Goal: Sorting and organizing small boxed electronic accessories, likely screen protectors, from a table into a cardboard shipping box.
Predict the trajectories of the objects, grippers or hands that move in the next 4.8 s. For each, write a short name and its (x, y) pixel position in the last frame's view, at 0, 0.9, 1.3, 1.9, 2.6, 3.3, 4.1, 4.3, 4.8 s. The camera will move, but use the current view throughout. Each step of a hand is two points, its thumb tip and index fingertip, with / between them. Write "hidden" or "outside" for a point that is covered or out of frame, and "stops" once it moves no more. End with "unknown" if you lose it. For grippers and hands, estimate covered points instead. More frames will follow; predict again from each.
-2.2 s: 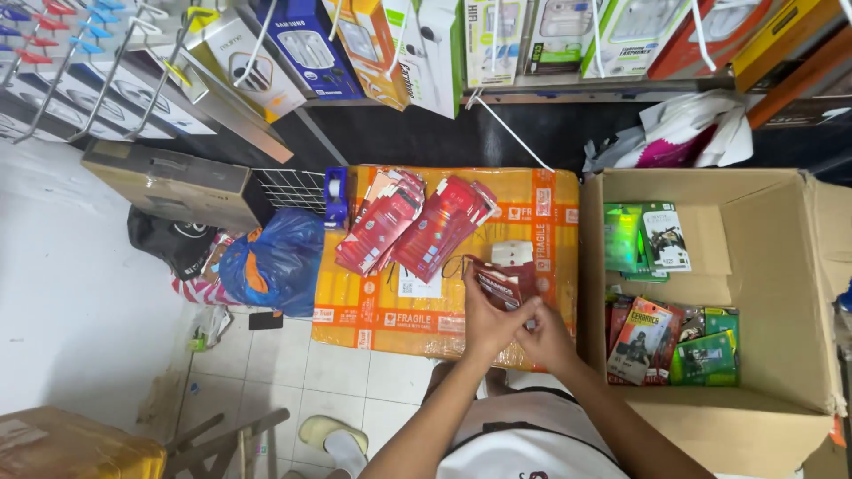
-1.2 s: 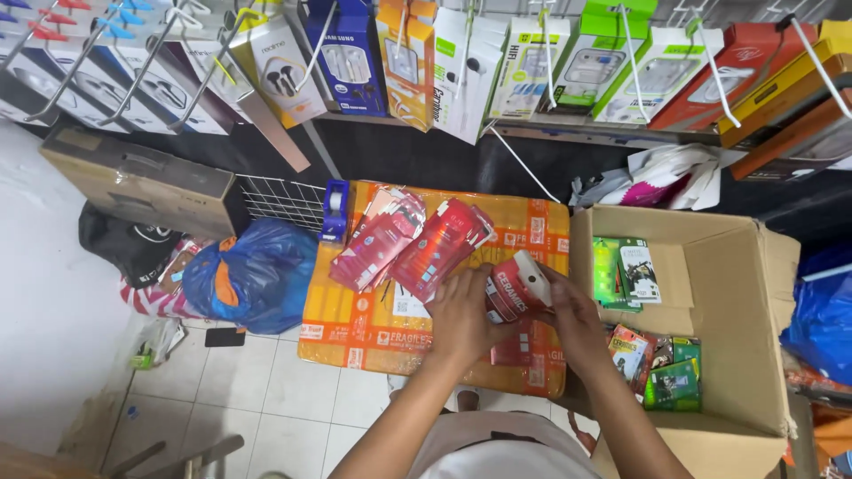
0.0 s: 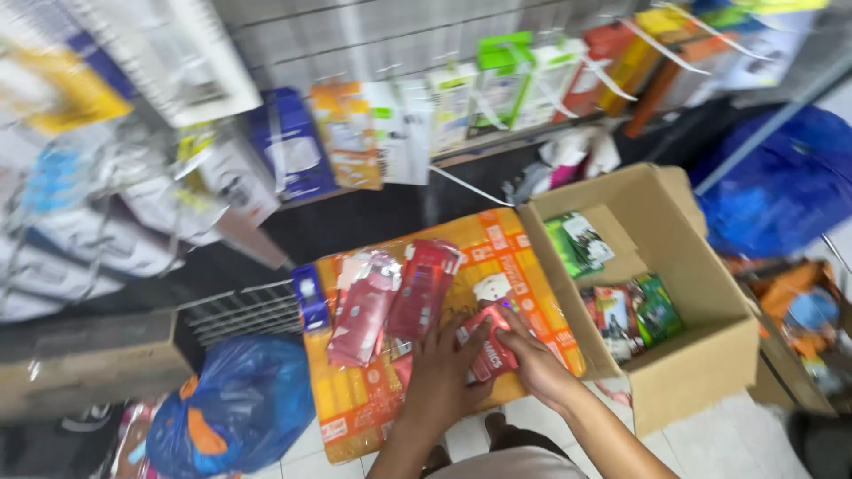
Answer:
bunch of red Ceramics screen protector packs with soldier picture: (482, 346) (622, 297) (608, 311) stops
bunch of red screen protector packs: (495, 295) (495, 295) (526, 317) (528, 321) (525, 316) (505, 328) (513, 333) (526, 340) (498, 333)
left hand: (487, 386)/(489, 321) (480, 353)/(478, 348) (493, 364)/(483, 361) (560, 332)/(491, 305) (539, 352)/(502, 293) (510, 368)/(492, 297) (527, 371)/(504, 293) (532, 378)/(522, 300) (536, 345)/(507, 296)
right hand: (509, 328)/(507, 306) (625, 294)/(634, 283) (524, 343)/(541, 303) (535, 348)/(534, 339) (540, 324)/(535, 305) (524, 330)/(505, 319) (534, 326)/(528, 300) (546, 338)/(535, 301) (538, 338)/(525, 314)

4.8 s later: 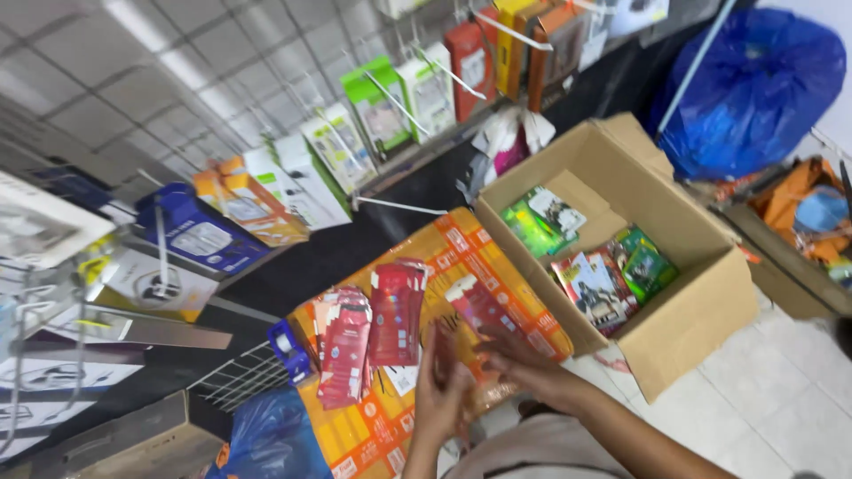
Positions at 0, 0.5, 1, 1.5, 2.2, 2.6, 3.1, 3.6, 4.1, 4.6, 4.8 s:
bunch of red screen protector packs: (450, 366) (596, 278) (605, 281) stops
bunch of red screen protector packs: (482, 310) (482, 310) (482, 310) (478, 320) (455, 328) (443, 338) (440, 335) (472, 335) (503, 334) (624, 294) (623, 283)
left hand: (482, 373)/(443, 328) (477, 363)/(484, 361) (464, 382)/(468, 375) (453, 379)/(450, 377) (483, 345)/(415, 312) (456, 369)/(404, 328) (456, 368)/(398, 327) (476, 378)/(434, 312) (470, 316)/(482, 313) (447, 380)/(444, 372) (428, 391)/(424, 385)
right hand: (493, 359)/(481, 333) (610, 282)/(621, 265) (538, 293)/(541, 269) (484, 324)/(487, 316) (471, 380)/(455, 358) (464, 316)/(452, 309) (452, 331)/(447, 311) (467, 336)/(451, 319) (500, 325)/(497, 306) (619, 283)/(634, 262) (583, 278)/(603, 260)

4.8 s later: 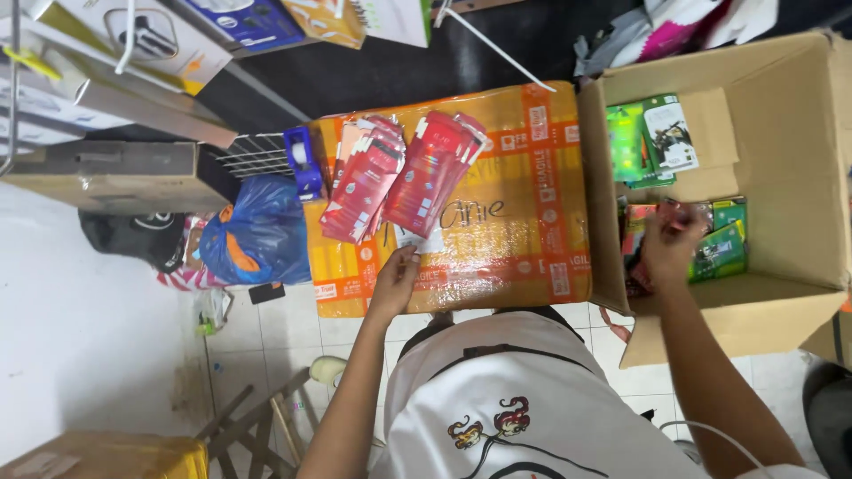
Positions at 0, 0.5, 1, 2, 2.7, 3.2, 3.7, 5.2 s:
bunch of red screen protector packs: (672, 229) (704, 255) stops
bunch of red screen protector packs: (433, 172) (431, 157) (438, 155) (468, 186) (456, 246) (463, 235) (466, 238) (483, 235)
left hand: (417, 260)/(415, 250) (424, 215)/(402, 185) (414, 217)/(408, 186) (428, 189)/(425, 177) (400, 226)/(427, 212) (427, 225)/(435, 218) (435, 226)/(442, 218) (465, 226)/(453, 212)
right hand: (643, 216)/(680, 207) (475, 187)/(487, 175) (431, 171)/(440, 163) (465, 190)/(471, 179) (456, 264)/(470, 223) (454, 255)/(462, 230) (457, 265)/(465, 231) (489, 237)/(495, 224)

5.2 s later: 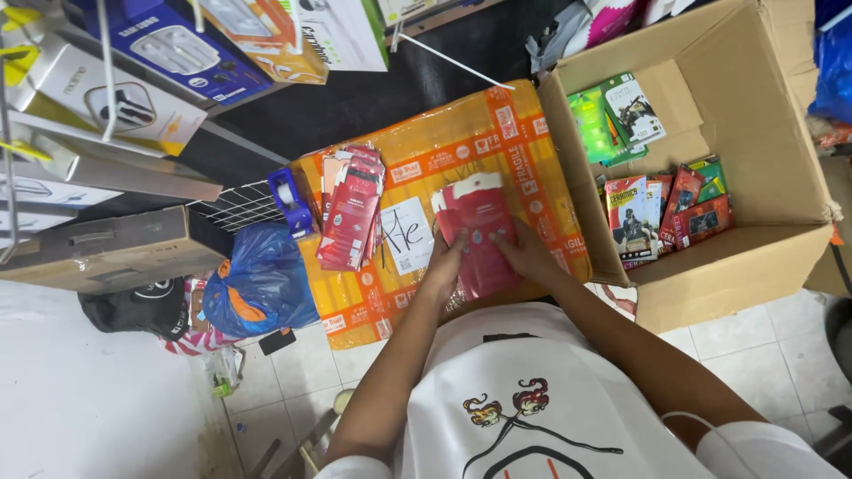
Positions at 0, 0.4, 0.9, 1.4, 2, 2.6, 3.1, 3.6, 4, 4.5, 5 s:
bunch of red screen protector packs: (483, 236) (538, 212) (529, 212) (546, 231) (482, 292) (447, 339) (441, 330) (493, 310) (537, 281) (549, 238) (640, 207)
bunch of red screen protector packs: (455, 234) (479, 236) (475, 214) stops
left hand: (465, 230)/(450, 219) (474, 229)/(444, 218) (543, 234)/(496, 198) (558, 257)/(520, 201) (502, 316)/(474, 252) (463, 373)/(439, 299) (458, 351)/(420, 287) (520, 338)/(484, 265) (542, 310)/(527, 238) (521, 237)/(512, 222) (461, 275)/(454, 265)
right hand: (491, 235)/(494, 222) (542, 218)/(543, 212) (568, 223)/(556, 198) (557, 231)/(555, 205) (508, 278)/(494, 258) (484, 310)/(468, 295) (475, 291)/(469, 283) (511, 284)/(515, 262) (539, 264)/(540, 261) (557, 244)/(559, 220) (631, 193)/(647, 180)

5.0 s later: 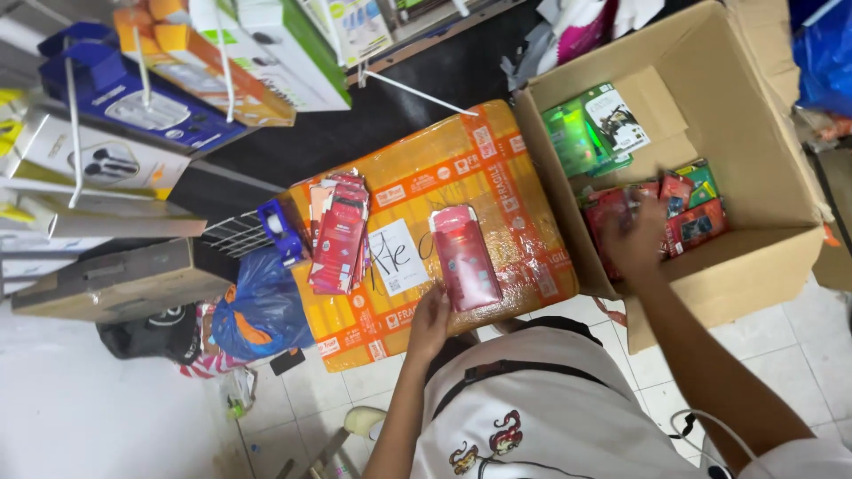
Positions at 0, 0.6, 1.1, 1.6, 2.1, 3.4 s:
bunch of red screen protector packs: (620, 224) (623, 247) stops
bunch of red screen protector packs: (465, 258) (484, 251) (449, 240) (454, 257) (442, 263) (471, 279)
left hand: (444, 297)/(439, 286) (477, 285)/(454, 266) (490, 249)/(429, 219) (480, 278)/(426, 227) (479, 284)/(407, 226) (497, 303)/(468, 252)
right hand: (615, 207)/(630, 193) (511, 241)/(511, 235) (491, 289)/(481, 261) (483, 270)/(470, 241) (486, 232)/(477, 211) (510, 249)/(502, 226)

